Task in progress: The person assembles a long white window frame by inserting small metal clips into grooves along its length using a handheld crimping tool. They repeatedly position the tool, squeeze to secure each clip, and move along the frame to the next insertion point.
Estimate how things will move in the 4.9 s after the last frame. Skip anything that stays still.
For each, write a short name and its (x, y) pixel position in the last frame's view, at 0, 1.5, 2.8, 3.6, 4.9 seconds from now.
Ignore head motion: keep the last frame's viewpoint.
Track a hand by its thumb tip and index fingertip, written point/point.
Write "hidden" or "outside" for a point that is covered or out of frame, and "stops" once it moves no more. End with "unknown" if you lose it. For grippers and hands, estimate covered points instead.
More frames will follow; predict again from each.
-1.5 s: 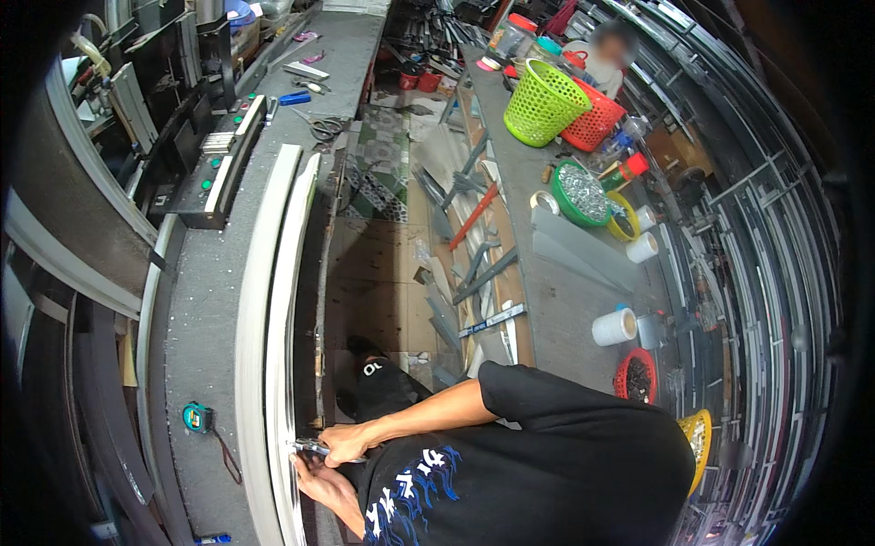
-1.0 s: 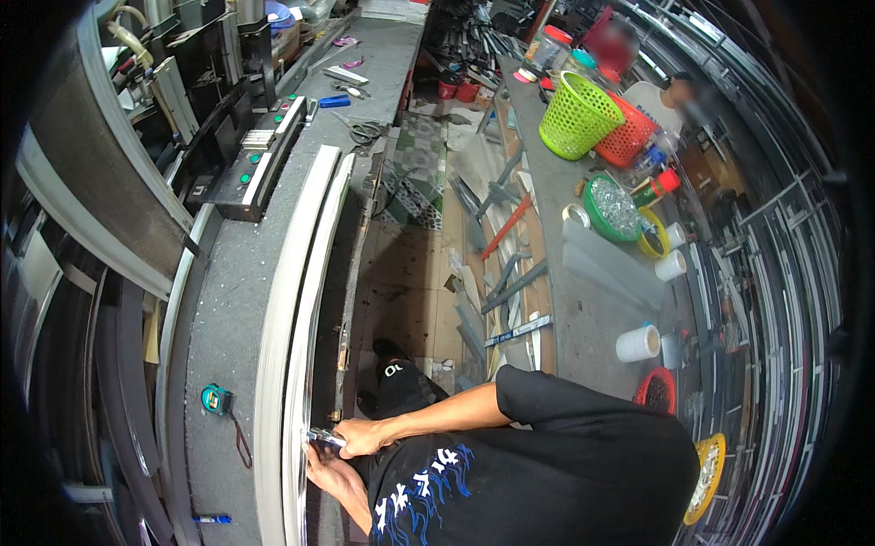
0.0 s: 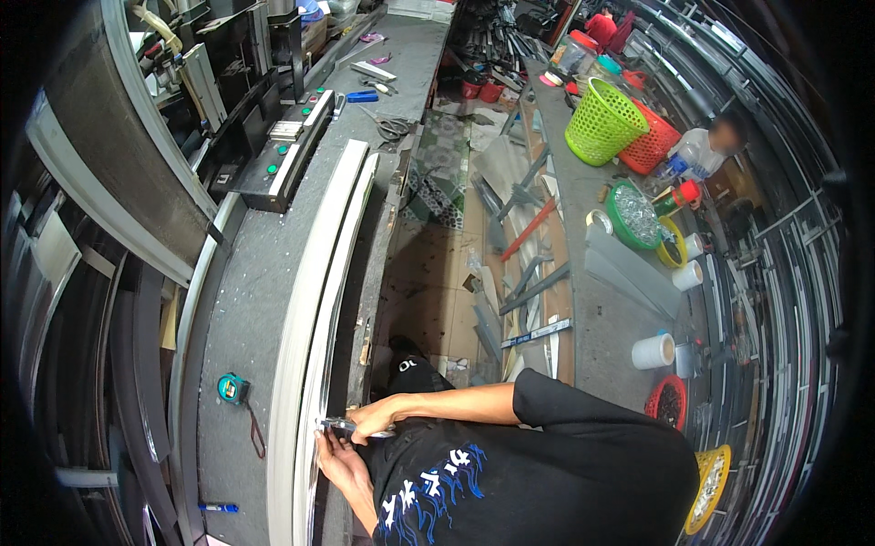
metal crimping pliers: (342, 426) (752, 108) (454, 359) (430, 369) (330, 386)
white pleated strip with metal rails: (317, 358) (337, 338) (322, 424) (322, 424) (309, 418)
right hand: (361, 445)/(358, 439) (739, 122)/(768, 77) (461, 380)/(456, 359) (442, 388)/(435, 365) (319, 407)/(318, 392)

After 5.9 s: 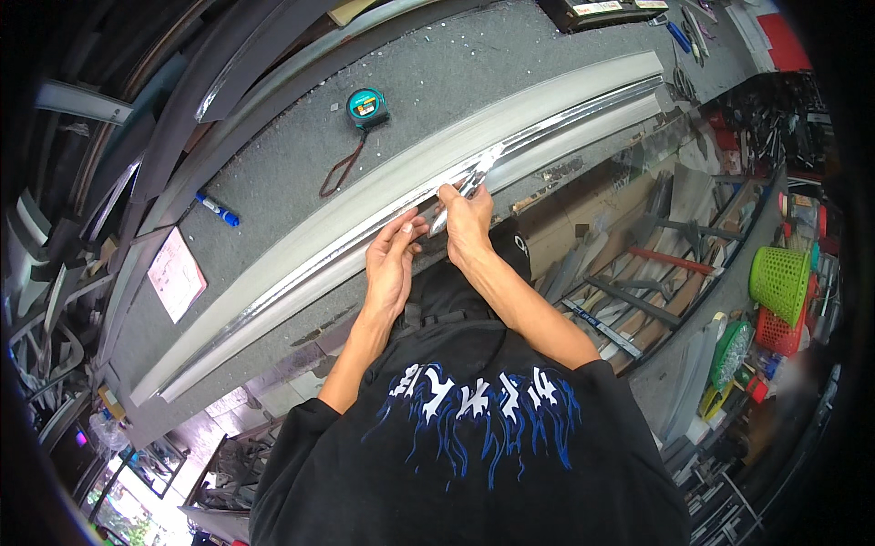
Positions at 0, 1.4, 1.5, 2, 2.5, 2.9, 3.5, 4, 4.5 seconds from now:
metal crimping pliers: (465, 188) (459, 253) (457, 253) (453, 249) (451, 249) (451, 249) (466, 251) (478, 206) (475, 203)
white pleated strip with metal rails: (407, 206) (412, 216) (413, 214) (410, 216) (408, 215) (408, 215) (360, 249) (346, 251) (342, 250)
left hand: (408, 224)/(414, 212) (423, 226)/(425, 221) (424, 228)/(426, 223) (420, 228)/(423, 223) (421, 229)/(422, 223) (422, 229)/(422, 222) (488, 286)/(443, 237) (504, 261)/(466, 219) (427, 185)/(448, 187)
right hand: (442, 188)/(452, 181) (451, 270)/(451, 249) (447, 267)/(445, 246) (442, 268)/(447, 256) (439, 267)/(440, 255) (439, 270)/(439, 255) (453, 249)/(451, 239) (466, 231)/(463, 228) (479, 230)/(474, 223)

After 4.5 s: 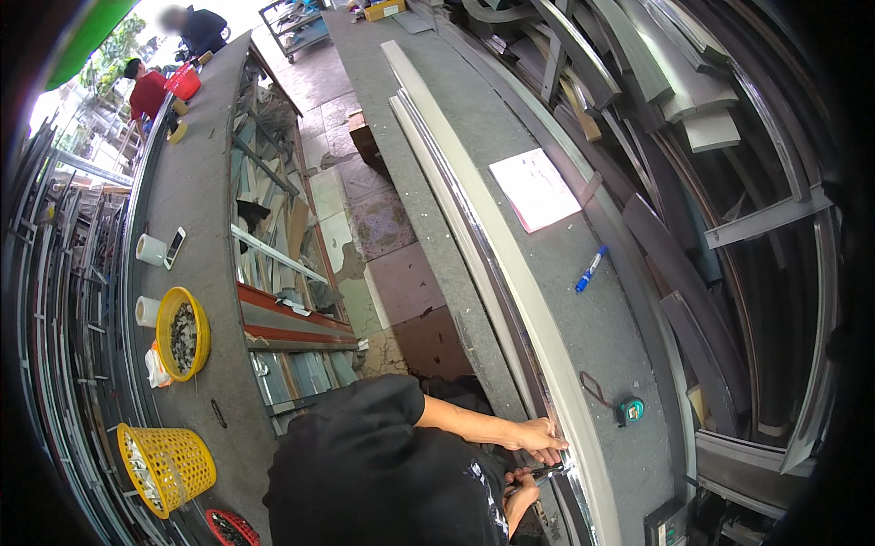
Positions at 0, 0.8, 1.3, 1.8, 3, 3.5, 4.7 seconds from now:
metal crimping pliers: (543, 472) (542, 480) (533, 479) (524, 480) outside (461, 414) (436, 262)
white pleated strip with metal rails: (520, 362) (515, 356) (527, 386) (525, 371) (539, 344) (522, 347) (515, 337)
left hand: (568, 445)/(556, 453) (559, 419)/(549, 430) (507, 296)/(503, 307) (482, 237)/(477, 243) (482, 195)/(479, 199) (465, 214)/(464, 214) (449, 230)/(455, 229)
right hand: (522, 474)/(525, 470) (517, 485)/(524, 479) (507, 482)/(514, 474) (508, 480)/(520, 465) outside (423, 400)/(447, 405) (413, 249)/(422, 259)

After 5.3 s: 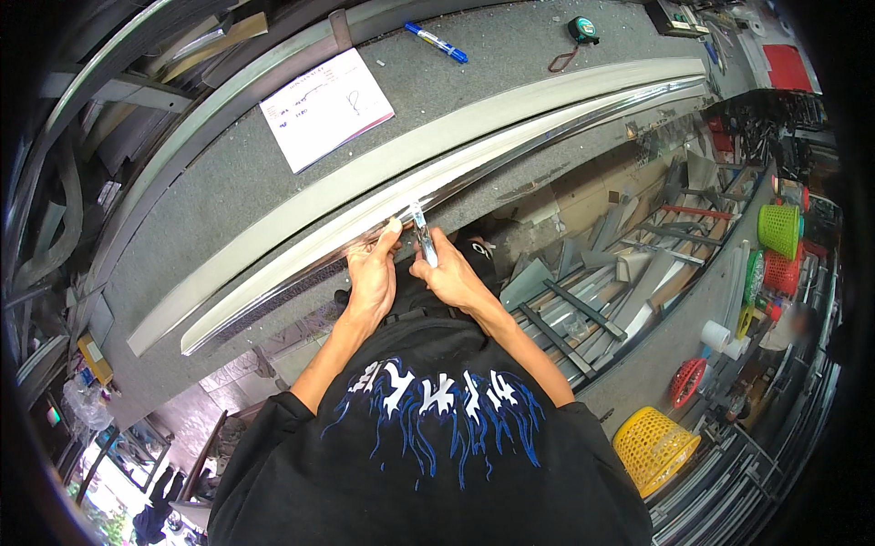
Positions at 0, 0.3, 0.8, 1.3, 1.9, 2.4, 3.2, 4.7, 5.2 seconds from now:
metal crimping pliers: (425, 238) (424, 240) (423, 241) (564, 250) (561, 255) (501, 254) (407, 247) (396, 199) (454, 249)
left hand: (394, 228)/(386, 212) (395, 226)/(386, 217) (391, 219)/(386, 214) (383, 223)/(400, 222) (384, 223)/(394, 221) (382, 221)/(389, 222) (378, 229)/(380, 230) (367, 216)/(376, 214) (375, 219)/(386, 217)
right hand: (415, 266)/(422, 250) (416, 265)/(417, 254) (415, 265)/(408, 240) (556, 274)/(565, 254) (549, 271)/(563, 261) (490, 277)/(504, 256) (431, 263)/(420, 226) (418, 231)/(412, 191) (450, 276)/(455, 255)

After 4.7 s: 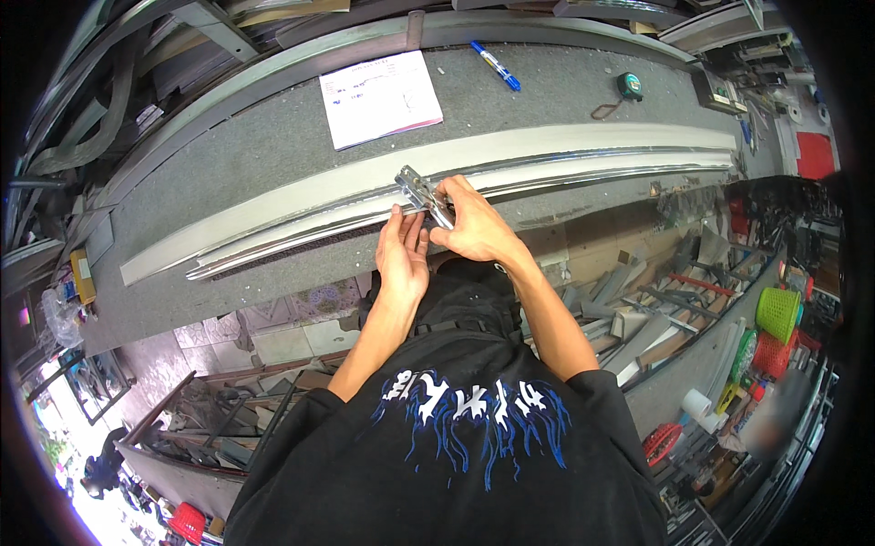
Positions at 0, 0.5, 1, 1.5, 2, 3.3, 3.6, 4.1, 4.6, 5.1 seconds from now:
metal crimping pliers: (425, 199) (466, 262) (449, 257) (446, 249) (443, 251) (446, 257) (526, 286) (589, 309) (573, 295) (489, 297)
white pleated strip with metal rails: (556, 171) (564, 171) (558, 172) (555, 171) (554, 170) (554, 171) (543, 179) (549, 176) (538, 177) (539, 176)
left hand: (393, 209)/(401, 210) (401, 214)/(410, 215) (403, 223)/(416, 218) (405, 223)/(410, 211) (404, 222)/(412, 212) (399, 221)/(407, 216) (396, 223)/(400, 222) (377, 220)/(388, 224) (281, 243)/(292, 247) (218, 258)/(227, 264)
right hand: (439, 234)/(442, 196) (457, 287)/(466, 270) (436, 273)/(438, 259) (431, 264)/(441, 251) (427, 261)/(433, 253) (438, 272)/(431, 253) (513, 291)/(520, 284) (581, 315)/(606, 310) (563, 308)/(595, 291) (483, 317)/(499, 301)

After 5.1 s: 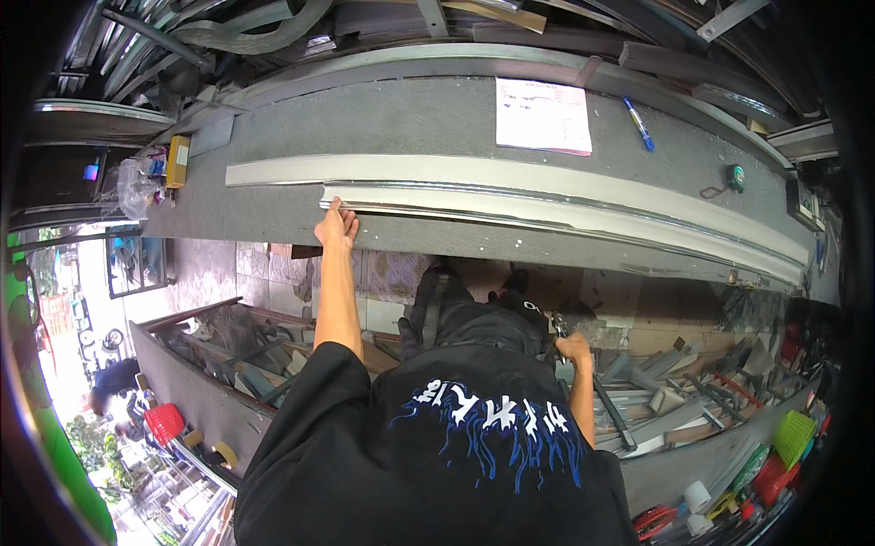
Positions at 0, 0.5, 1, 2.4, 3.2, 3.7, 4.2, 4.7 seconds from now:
metal crimping pliers: (562, 329) (405, 270) (373, 254) (368, 253) (382, 255) (537, 386) (481, 369) (438, 285)
white pleated strip with metal rails: (649, 229) (599, 215) (561, 202) (559, 207) (572, 210) (555, 207) (568, 212) (551, 208)
left hand: (336, 197)/(341, 207) (344, 213)/(351, 216) (347, 222)/(350, 216) (345, 220)/(349, 211) (351, 231)/(354, 236) (345, 192)/(348, 181) (334, 192)/(344, 184) (327, 175)/(330, 168)
right hand: (551, 344)/(568, 337) (401, 294)/(413, 280) (361, 266)/(378, 255) (354, 266)/(368, 256) (370, 277)/(387, 268) (523, 381)/(526, 390) (478, 358)/(479, 361) (415, 297)/(431, 281)

